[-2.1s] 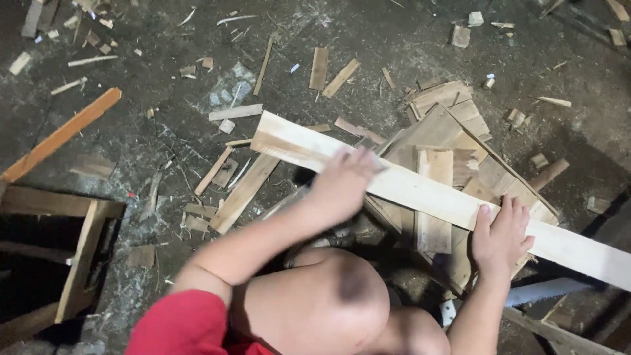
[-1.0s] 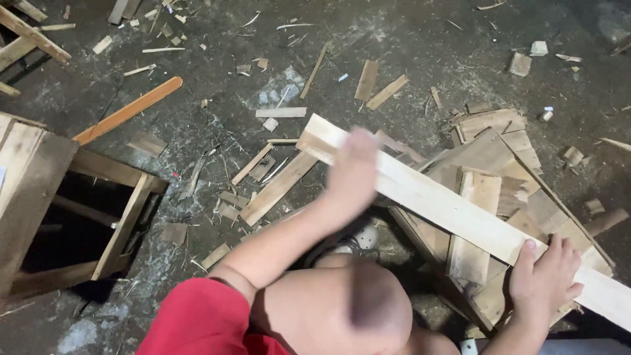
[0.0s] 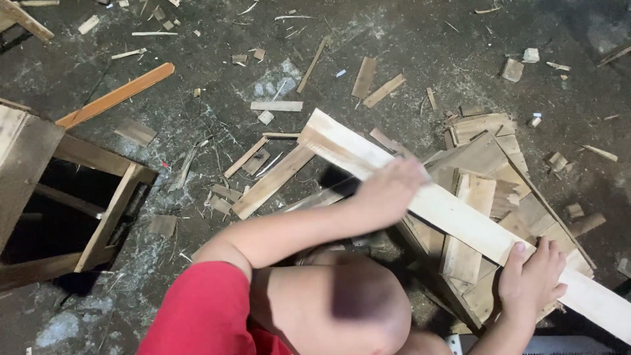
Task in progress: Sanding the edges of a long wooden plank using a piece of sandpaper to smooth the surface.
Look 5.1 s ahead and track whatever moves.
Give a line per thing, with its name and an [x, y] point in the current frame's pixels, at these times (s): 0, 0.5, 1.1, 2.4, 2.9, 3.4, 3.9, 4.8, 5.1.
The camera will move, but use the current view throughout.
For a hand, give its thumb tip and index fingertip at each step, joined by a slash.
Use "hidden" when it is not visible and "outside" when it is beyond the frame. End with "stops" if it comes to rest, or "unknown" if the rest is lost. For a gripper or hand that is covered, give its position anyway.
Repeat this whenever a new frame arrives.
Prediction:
long pale wooden plank: [493, 241] [492, 241] [487, 241] [454, 225] [454, 225] [456, 229] [448, 230] [434, 239] [432, 236]
dark piece of sandpaper: [424, 175] [435, 190] [367, 155] [455, 271] [462, 265] [523, 263] [505, 265] [484, 253] [476, 249]
left hand: [403, 188]/[418, 175] [417, 199]/[429, 187] [351, 176]/[370, 155] [442, 268]/[451, 266] [445, 259]/[443, 251] [369, 211]/[388, 170] [364, 206]/[391, 174] [352, 220]/[341, 209] [350, 219]/[341, 208]
right hand: [519, 247]/[542, 242] [519, 248]/[541, 243] [516, 247]/[539, 240] [457, 266]/[491, 240] [481, 273]/[484, 271] [522, 263]/[529, 265] [494, 263]/[494, 266] [500, 253]/[503, 251] [494, 253]/[495, 249]

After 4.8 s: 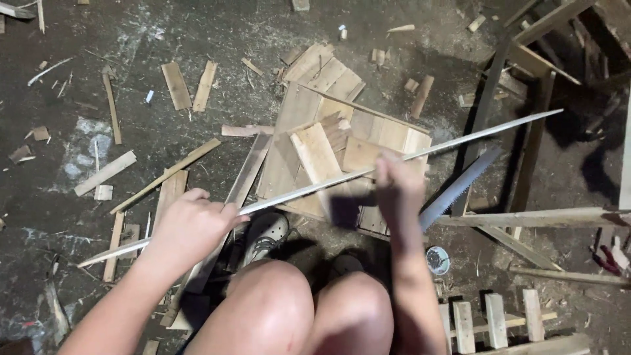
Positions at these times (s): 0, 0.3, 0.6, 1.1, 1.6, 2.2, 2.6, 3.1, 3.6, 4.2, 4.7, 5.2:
long pale wooden plank: [323, 185] [321, 184] [316, 183] [323, 189] [325, 187] [314, 188] [242, 184] [235, 181] [250, 182] [245, 183] stops
dark piece of sandpaper: [370, 169] [360, 171] [349, 172] [367, 186] [379, 185] [437, 159] [373, 179] [472, 152] [453, 144] [492, 153] [489, 154] [462, 156]
left hand: [240, 221]/[223, 219] [240, 220]/[224, 218] [238, 218]/[220, 217] [224, 218]/[228, 210] [222, 218]/[227, 205] [206, 218]/[209, 209] [108, 212]/[111, 198] [179, 227]/[156, 167] [272, 185]/[256, 154] [267, 183]/[254, 151] [268, 183]/[254, 153] [266, 187]/[254, 157]
right hand: [376, 162]/[377, 159] [370, 166]/[371, 162] [350, 182]/[346, 185] [366, 195]/[361, 186] [383, 188]/[378, 177] [435, 163]/[434, 161] [373, 184]/[368, 183] [468, 158]/[468, 156] [453, 144]/[451, 152] [464, 151]/[464, 143] [464, 147]/[457, 150] [429, 161]/[430, 157]

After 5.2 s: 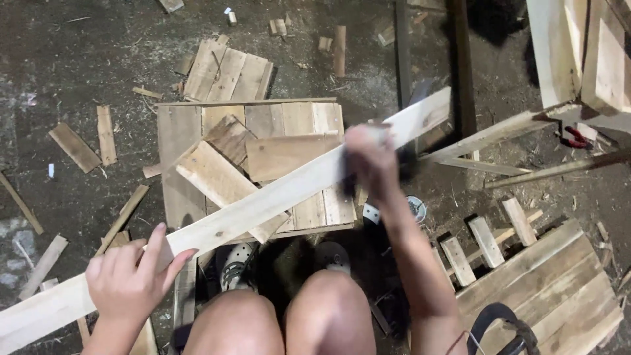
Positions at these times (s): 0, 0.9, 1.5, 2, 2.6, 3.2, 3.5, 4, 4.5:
long pale wooden plank: [163, 255] [131, 275] [132, 271] [131, 270] [147, 274] [132, 271] [127, 271] [129, 265] [128, 270]
dark piece of sandpaper: [377, 129] [401, 157] [375, 172] [375, 170] [433, 162] [357, 163] [360, 164] [369, 161] [369, 160]
left hand: [188, 246]/[156, 224] [156, 267]/[132, 241] [156, 264]/[131, 239] [171, 294]/[135, 233] [141, 276]/[107, 291] [141, 262]/[100, 267] [168, 280]/[127, 238] [145, 273]/[132, 232] [142, 261]/[134, 268]
right hand: [347, 146]/[345, 142] [374, 167]/[378, 155] [363, 186]/[355, 179] [359, 189]/[353, 180] [446, 158]/[441, 147] [338, 170]/[338, 162] [340, 186]/[339, 172] [343, 170]/[339, 164] [342, 175]/[334, 166]

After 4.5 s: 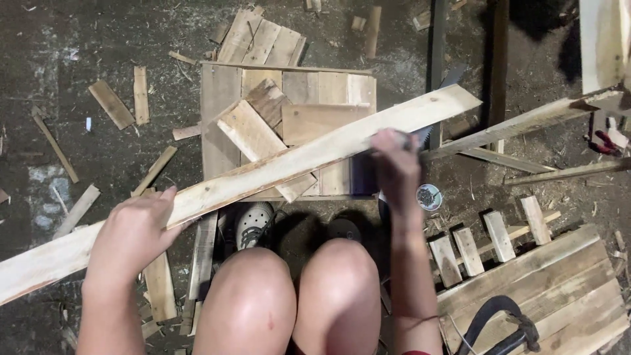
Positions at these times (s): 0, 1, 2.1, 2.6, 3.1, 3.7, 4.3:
long pale wooden plank: [161, 215] [142, 207] [145, 219] [152, 220] [159, 213] stops
dark piece of sandpaper: [402, 140] [464, 118] [416, 112] [477, 99] [461, 99] [488, 93] [417, 122]
left hand: [174, 208]/[165, 214] [158, 225]/[152, 177] [187, 237]/[155, 189] [185, 224]/[155, 188] [183, 214]/[154, 191] [181, 212]/[155, 199] [183, 213]/[162, 199]
right hand: [372, 153]/[366, 143] [437, 121]/[434, 114] [409, 115]/[408, 117] [451, 98]/[444, 87] [439, 100]/[433, 91] [458, 94]/[452, 88] [389, 134]/[381, 126]

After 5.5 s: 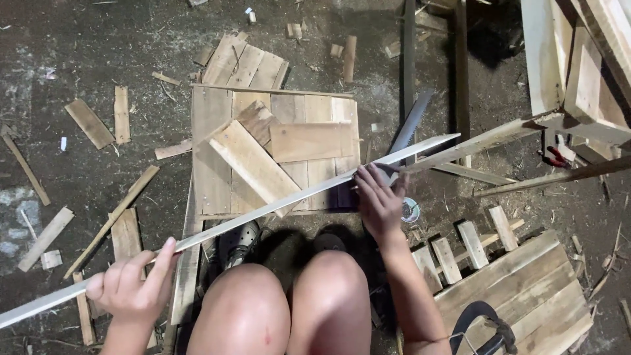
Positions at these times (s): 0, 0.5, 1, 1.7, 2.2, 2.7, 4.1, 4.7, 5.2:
long pale wooden plank: [153, 255] [154, 259] [156, 256] [164, 246] [166, 240] [163, 242] [166, 241] stops
dark piece of sandpaper: [385, 172] [397, 171] [411, 164] [391, 192] [381, 182] [395, 185] [430, 183] [411, 172] [376, 173]
left hand: [174, 246]/[167, 237] [177, 244]/[168, 237] [179, 245]/[175, 236] [170, 243]/[182, 235] [173, 242]/[181, 237] [173, 244]/[180, 237] [175, 239]/[185, 236] [199, 257]/[184, 201] [213, 263]/[191, 205]
right hand: [361, 184]/[355, 175] [383, 170]/[375, 165] [380, 170]/[378, 163] [368, 204]/[362, 198] [363, 198]/[353, 188] [367, 195]/[361, 186] [414, 196]/[404, 180] [376, 184]/[374, 165] [361, 177]/[357, 170]

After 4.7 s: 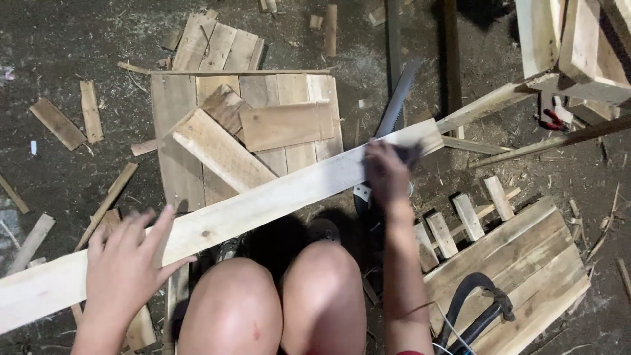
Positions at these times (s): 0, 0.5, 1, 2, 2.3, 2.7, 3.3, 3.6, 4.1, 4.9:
long pale wooden plank: [150, 250] [153, 249] [151, 250] [156, 256] [155, 255] [149, 249] [153, 224] [156, 223] [162, 222] [174, 217]
dark piece of sandpaper: [402, 154] [365, 158] [351, 168] [418, 131] [413, 141] [432, 125] [402, 129] [361, 174] [366, 176] [435, 146]
left hand: [186, 260]/[163, 205] [201, 266]/[171, 208] [200, 260]/[169, 208] [206, 265]/[175, 214] [205, 261]/[173, 214] [193, 253]/[159, 207] [175, 210]/[156, 199] [174, 216]/[177, 216] [176, 223]/[180, 209] [194, 227]/[194, 212]
right hand: [367, 169]/[364, 150] [350, 163]/[345, 156] [329, 194]/[321, 185] [395, 129]/[399, 138] [388, 140]/[380, 133] [437, 126]/[426, 126] [371, 137]/[368, 127] [349, 182]/[341, 176] [369, 176]/[353, 172] [440, 153]/[437, 147]

